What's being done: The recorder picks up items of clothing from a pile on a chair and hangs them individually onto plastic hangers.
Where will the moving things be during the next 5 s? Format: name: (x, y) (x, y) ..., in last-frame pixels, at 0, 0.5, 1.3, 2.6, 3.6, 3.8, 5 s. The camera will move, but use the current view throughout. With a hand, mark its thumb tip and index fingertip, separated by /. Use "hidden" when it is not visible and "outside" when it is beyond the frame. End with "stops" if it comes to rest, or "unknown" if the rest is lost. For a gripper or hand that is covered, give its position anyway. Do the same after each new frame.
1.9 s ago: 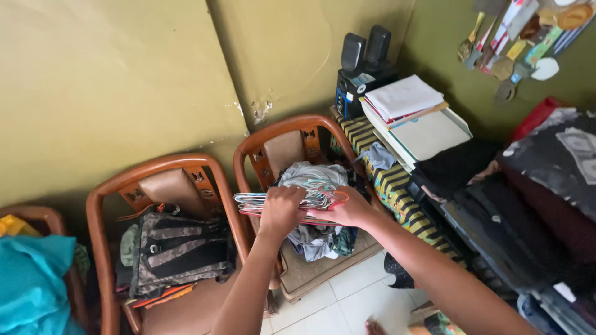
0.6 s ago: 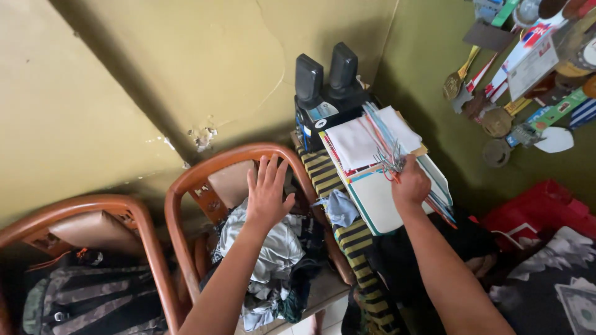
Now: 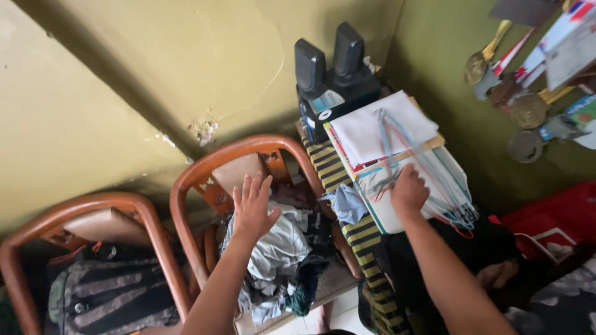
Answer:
gray printed T-shirt: (275, 244) (275, 244) (251, 237) (147, 333) (162, 295) (175, 284) (178, 263)
left hand: (278, 212)/(268, 177) (261, 229)/(250, 203) (194, 272)/(186, 258) (152, 256)/(137, 244) (117, 257)/(125, 251) (119, 248)/(129, 245) (113, 259)/(107, 246)
right hand: (396, 183)/(409, 171) (379, 187)/(392, 163) (275, 232)/(280, 235) (136, 306)/(143, 266) (201, 225)/(202, 216) (202, 224)/(211, 218) (262, 132)/(279, 139)

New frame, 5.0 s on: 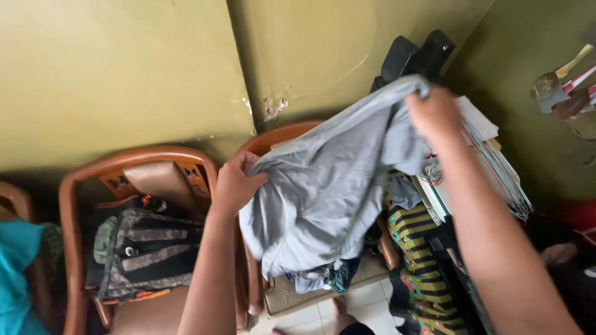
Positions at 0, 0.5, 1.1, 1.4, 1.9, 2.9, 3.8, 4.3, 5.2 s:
gray printed T-shirt: (321, 191) (312, 207) (304, 198) (301, 201) (297, 186) (324, 190) (316, 237) (318, 231) (339, 196)
left hand: (269, 178)/(262, 168) (299, 216)/(281, 194) (309, 240)/(305, 229) (308, 244)/(303, 235) (320, 228)/(306, 215) (308, 205)/(293, 186) (284, 206)/(293, 206) (300, 238)/(292, 229) (321, 214)/(313, 201)
right hand: (412, 93)/(418, 103) (330, 174)/(340, 160) (328, 224)/(328, 221) (327, 228)/(327, 223) (323, 180)/(324, 182) (355, 146)/(351, 154) (347, 228)/(354, 195) (348, 195)/(339, 187) (357, 158)/(340, 135)

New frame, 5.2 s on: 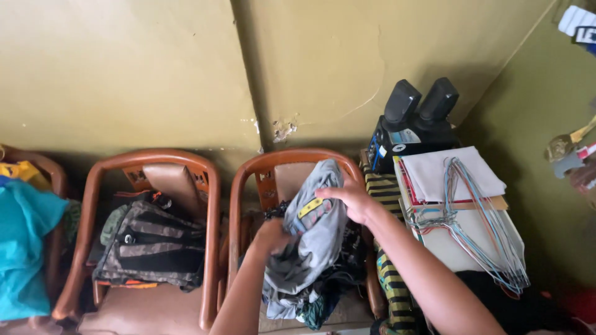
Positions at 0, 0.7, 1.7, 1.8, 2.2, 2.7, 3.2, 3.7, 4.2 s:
gray printed T-shirt: (309, 228) (293, 223) (296, 242) (298, 244) (311, 225) (301, 232) (294, 237) (294, 226) (304, 214)
left hand: (294, 242)/(291, 228) (286, 212)/(283, 183) (279, 191)/(281, 207) (284, 202)/(281, 213) (308, 221)/(302, 212) (267, 184)/(278, 184) (284, 201)/(289, 187) (276, 196)/(280, 189) (280, 223)/(273, 194)
right hand: (319, 195)/(316, 170) (325, 182)/(315, 185) (316, 212)/(313, 205) (316, 204)/(316, 202) (303, 202)/(306, 193) (338, 229)/(341, 221) (299, 216)/(300, 209) (316, 194)/(295, 206) (333, 164)/(335, 162)

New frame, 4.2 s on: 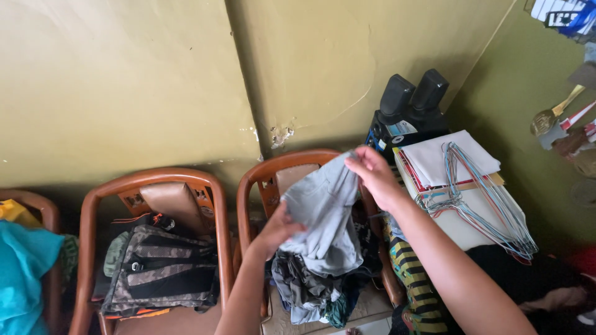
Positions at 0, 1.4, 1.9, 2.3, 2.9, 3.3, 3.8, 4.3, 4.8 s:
gray printed T-shirt: (324, 214) (307, 227) (316, 224) (316, 230) (314, 223) (314, 221) (305, 214) (305, 198) (317, 229)
left hand: (301, 226)/(288, 200) (318, 192)/(317, 195) (315, 197)/(320, 195) (301, 188)/(312, 186) (284, 190)/(291, 187) (283, 194)/(283, 190) (263, 218)/(237, 203) (219, 184)/(220, 172) (284, 220)/(290, 206)
right hand: (348, 162)/(349, 160) (327, 235)/(321, 242) (330, 213)/(319, 214) (323, 224)/(314, 230) (319, 229)/(313, 230) (345, 192)/(322, 197) (360, 174)/(357, 180) (389, 158)/(395, 162) (441, 200)/(448, 194)

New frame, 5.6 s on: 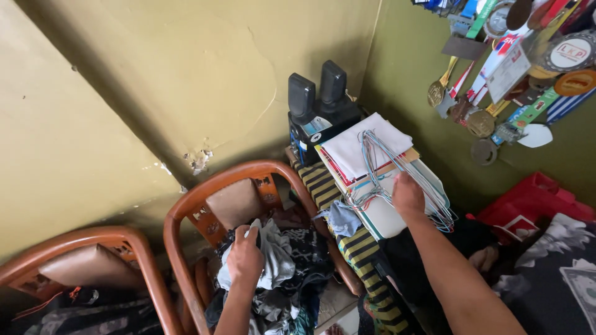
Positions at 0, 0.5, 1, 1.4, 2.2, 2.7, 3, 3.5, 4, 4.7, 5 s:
gray printed T-shirt: (268, 256) (268, 260) (254, 267) (229, 267) outside outside outside outside outside outside hidden
single wire hanger: hidden (430, 174) (419, 166) (225, 288) outside outside (49, 318) outside outside hidden hidden
left hand: (251, 247)/(256, 229) (247, 252)/(250, 231) (223, 269)/(223, 242) (185, 276)/(180, 248) (20, 319)/outside outside outside outside outside unknown
right hand: (397, 180)/(398, 178) (431, 163)/(441, 163) (417, 151)/(425, 168) (236, 286)/(242, 289) outside (17, 293)/(34, 318) (20, 217)/(38, 251) outside outside unknown

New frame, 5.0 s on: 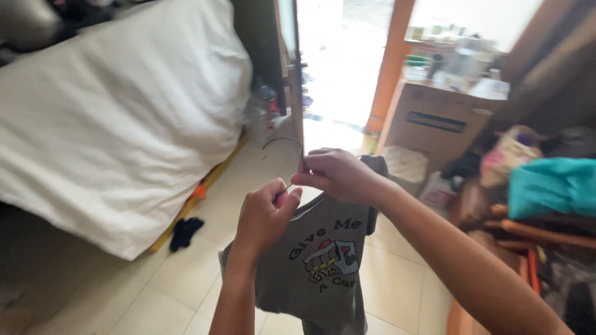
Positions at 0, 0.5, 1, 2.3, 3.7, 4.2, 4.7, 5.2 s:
gray printed T-shirt: (317, 256) (97, 237) (10, 185) outside outside outside hidden hidden
single wire hanger: (303, 186) (66, 177) outside outside outside outside hidden hidden
left hand: (297, 191)/(280, 207) (60, 177)/(53, 177) outside outside outside outside (89, 67)/(78, 37) (218, 113)/(220, 76)
right hand: (295, 184)/(305, 178) (78, 179)/(100, 174) outside outside outside outside (85, 67)/(96, 39) (215, 104)/(242, 86)

